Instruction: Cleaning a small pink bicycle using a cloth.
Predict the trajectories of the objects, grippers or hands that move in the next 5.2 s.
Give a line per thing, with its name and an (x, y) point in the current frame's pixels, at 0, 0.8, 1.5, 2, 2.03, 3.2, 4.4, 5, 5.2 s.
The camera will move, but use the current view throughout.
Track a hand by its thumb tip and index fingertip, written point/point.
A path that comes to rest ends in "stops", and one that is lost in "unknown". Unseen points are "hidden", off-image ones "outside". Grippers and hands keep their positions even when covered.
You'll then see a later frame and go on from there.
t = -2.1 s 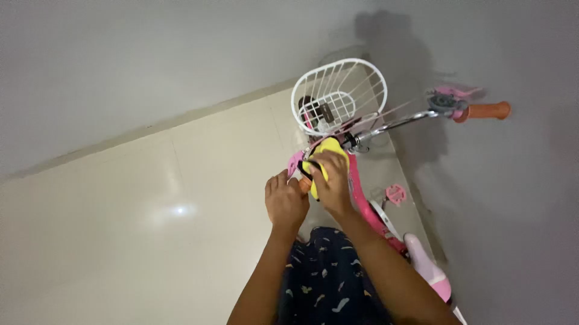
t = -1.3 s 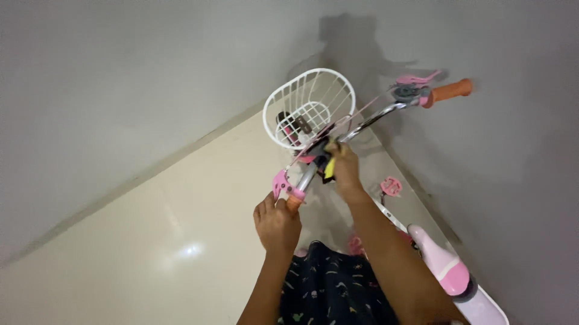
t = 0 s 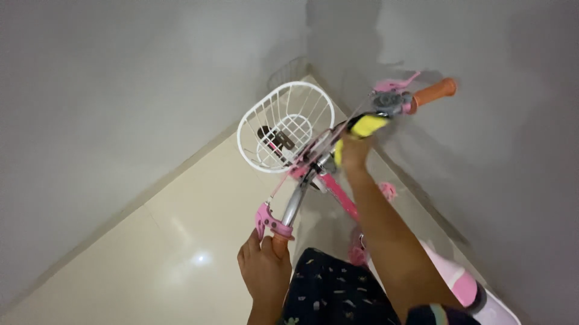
yellow cloth with black trim: (360, 129) (345, 143) (332, 156) (313, 165) (316, 166) (405, 234) (452, 278) (454, 279) (442, 266)
small pink bicycle: (348, 206) (352, 211) (353, 222) (349, 237) (349, 238) (370, 255) (382, 236) stops
left hand: (279, 242)/(272, 242) (276, 243)/(271, 243) (282, 240)/(271, 238) (282, 238)/(272, 236) (282, 238)/(272, 236) (268, 232)/(254, 232) (267, 239)/(254, 244) stops
right hand: (342, 130)/(350, 126) (327, 140)/(332, 147) (302, 172)/(328, 145) (297, 170)/(303, 166) (295, 170)/(301, 168) (392, 231)/(423, 212) (438, 290)/(454, 267) (432, 290)/(444, 269) (428, 246)/(437, 236)

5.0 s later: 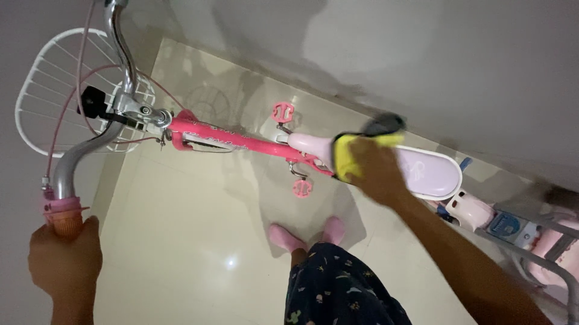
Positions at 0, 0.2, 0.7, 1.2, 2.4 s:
yellow cloth with black trim: (364, 152) (349, 144) (367, 147) (379, 157) (360, 140)
right hand: (348, 177)/(350, 147) (324, 130)/(330, 114) (353, 141)/(353, 126) (371, 154)/(374, 146) (344, 145)/(355, 124)

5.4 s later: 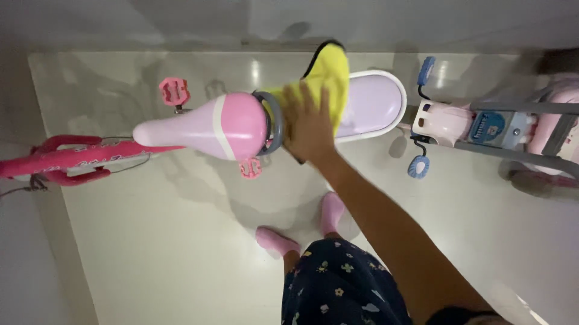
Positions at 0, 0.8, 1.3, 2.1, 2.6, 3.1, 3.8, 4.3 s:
yellow cloth with black trim: (318, 92) (396, 101) (307, 138) (223, 102) (192, 100) (170, 78) (164, 86) (211, 85)
small pink bicycle: hidden hidden hidden (147, 134) (121, 138) (110, 130) (124, 134) (128, 131)
right hand: (282, 129)/(283, 104) (379, 117)/(381, 88) (301, 171)/(295, 154) (177, 120)/(185, 81) (143, 114)/(132, 86) (164, 76)/(155, 52) (149, 118)/(142, 82) (175, 96)/(176, 71)

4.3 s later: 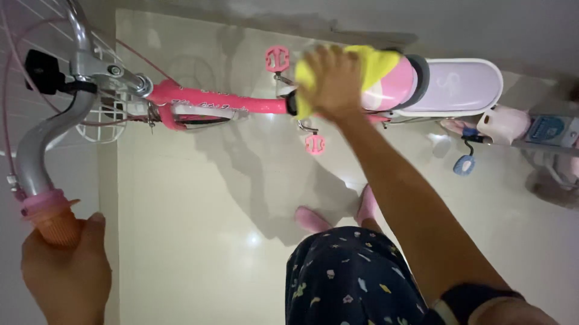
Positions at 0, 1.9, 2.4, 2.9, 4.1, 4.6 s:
yellow cloth with black trim: (344, 74) (400, 105) (410, 76) (392, 96) (376, 80) (339, 84)
small pink bicycle: (274, 106) hidden hidden (279, 118) (223, 147) (238, 120)
right hand: (309, 79)/(314, 58) (386, 137)/(386, 109) (389, 102)/(392, 79) (373, 127)/(379, 90) (353, 93)/(371, 57) (313, 108)/(314, 81)

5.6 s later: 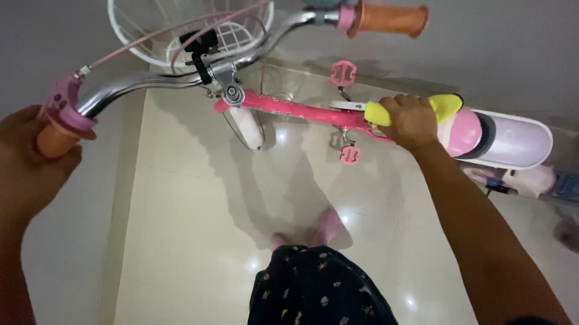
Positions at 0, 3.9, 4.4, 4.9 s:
yellow cloth with black trim: (418, 110) (395, 133) (304, 116) (305, 120)
small pink bicycle: (335, 116) hidden (358, 139) (310, 127)
right hand: (379, 128)/(383, 103) (407, 154)/(399, 130) (279, 145)/(303, 117) (291, 130)/(300, 108)

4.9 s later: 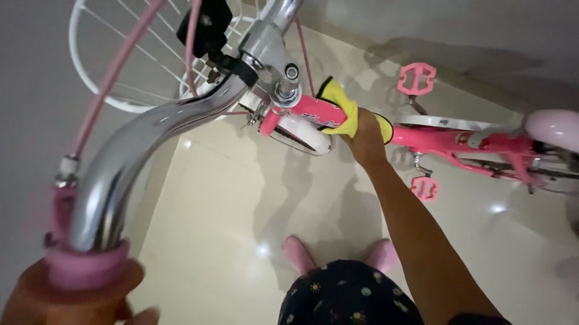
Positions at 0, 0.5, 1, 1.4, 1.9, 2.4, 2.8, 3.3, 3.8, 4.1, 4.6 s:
yellow cloth with black trim: (351, 116) (272, 69) (282, 85) (48, 157) (45, 110) (110, 64) (202, 33) hidden outside outside (94, 192)
small pink bicycle: (412, 137) (400, 156) (400, 230) outside outside hidden (383, 274) outside (394, 310) (413, 311) hidden
left hand: (100, 282)/(162, 301) (152, 304)/(143, 256) outside/(136, 322) outside (52, 317)/(48, 301) outside (74, 274)/(6, 271) outside outside outside unknown
right hand: (332, 126)/(346, 100) (257, 83)/(262, 75) (291, 103)/(290, 91) outside/(69, 173) (65, 146)/(82, 142) (76, 45)/(145, 57) (181, 23)/(215, 22) unknown

